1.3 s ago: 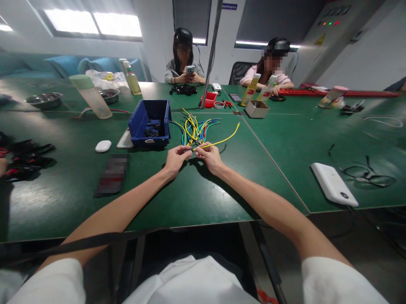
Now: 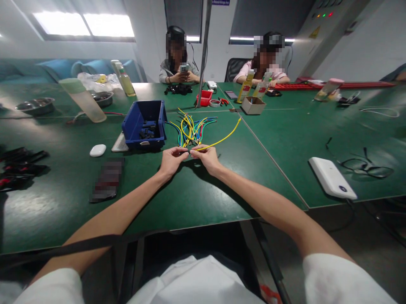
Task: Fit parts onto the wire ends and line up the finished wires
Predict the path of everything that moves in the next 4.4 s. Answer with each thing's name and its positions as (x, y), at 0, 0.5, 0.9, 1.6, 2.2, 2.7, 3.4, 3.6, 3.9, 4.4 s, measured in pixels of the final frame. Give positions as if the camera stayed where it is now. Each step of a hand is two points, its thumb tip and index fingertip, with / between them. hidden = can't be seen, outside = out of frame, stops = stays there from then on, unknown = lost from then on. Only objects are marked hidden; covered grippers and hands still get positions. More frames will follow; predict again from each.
yellow wire: (222, 140) (222, 143) (223, 141) (225, 142) (226, 143) (227, 141) (221, 140) (223, 138) (220, 133) (210, 122)
left hand: (191, 154)/(188, 152) (189, 151)/(186, 150) (189, 152)/(187, 151) (188, 151)/(186, 151) (188, 151)/(187, 151) (188, 151)/(186, 151) (192, 155)/(191, 152) (191, 154)/(192, 152) (191, 155)/(194, 152) (193, 157)/(195, 161)
right hand: (190, 152)/(193, 151) (193, 149)/(196, 148) (192, 150)/(195, 149) (191, 150)/(193, 149) (193, 148)/(195, 148) (193, 148)/(195, 148) (192, 148)/(197, 147) (193, 147)/(198, 145) (194, 147)/(199, 138) (193, 148)/(195, 138)

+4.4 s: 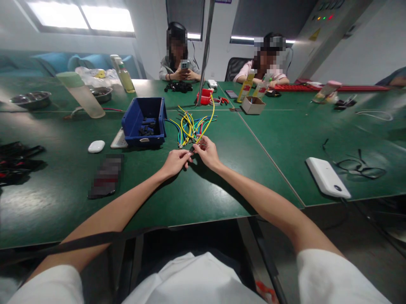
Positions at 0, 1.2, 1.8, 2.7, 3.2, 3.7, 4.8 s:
yellow wire: (211, 120) (221, 116) (229, 123) (236, 123) stops
small black terminal sleeve: (192, 149) (210, 146) (228, 144) hidden hidden hidden hidden
left hand: (193, 155)/(195, 159) (193, 159)/(195, 161) (192, 159)/(194, 162) (192, 159)/(193, 162) (193, 159)/(194, 162) (192, 159)/(193, 161) (164, 137)/(160, 136)
right hand: (193, 146)/(195, 136) (214, 141)/(217, 126) (232, 141)/(231, 130) (241, 140)/(241, 136) (241, 140)/(241, 138) (238, 132)/(241, 128) (223, 135)/(222, 130)

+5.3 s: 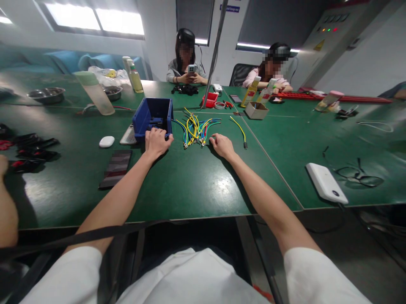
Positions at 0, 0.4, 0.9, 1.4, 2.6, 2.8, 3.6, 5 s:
small black terminal sleeve: hidden hidden hidden hidden hidden hidden (162, 131) (184, 150)
left hand: (172, 135)/(168, 137) (174, 136)/(166, 139) (174, 136)/(165, 137) (174, 136)/(165, 138) (162, 136)/(165, 131) (160, 135)/(165, 131) (162, 130)/(161, 130) (190, 150)/(193, 150)
right hand: (211, 139)/(212, 138) (204, 137)/(209, 137) (192, 139)/(196, 138) (199, 141)/(197, 140) (201, 135)/(203, 136) (200, 137)/(202, 136) (207, 128)/(207, 131) unknown

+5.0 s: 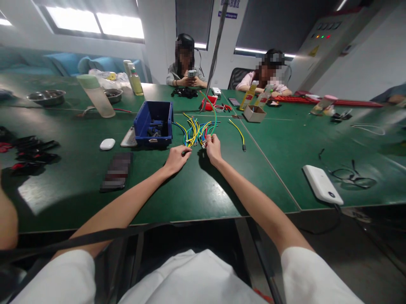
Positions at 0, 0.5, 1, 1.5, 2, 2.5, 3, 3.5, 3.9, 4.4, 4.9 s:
small black terminal sleeve: (185, 153) (190, 156) (188, 156) (189, 155) (189, 157) (189, 157) (190, 156) (189, 155) (189, 155) (191, 154) (194, 153)
left hand: (190, 153)/(193, 152) (195, 157)/(196, 156) (197, 155)/(196, 155) (196, 156)/(196, 155) (195, 156)/(196, 155) (194, 157)/(196, 155) (195, 157)/(195, 155) (193, 156)/(192, 155) (194, 157)/(195, 156) (198, 155)/(195, 153) (198, 155)/(197, 153)

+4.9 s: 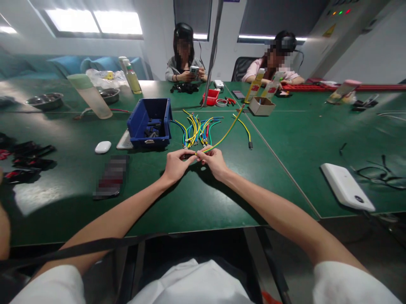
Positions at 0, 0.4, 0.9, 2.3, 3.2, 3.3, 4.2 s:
yellow-green wire with copper tip: (228, 131) (233, 135) (232, 138) (235, 139) (233, 134) (234, 133) (231, 132)

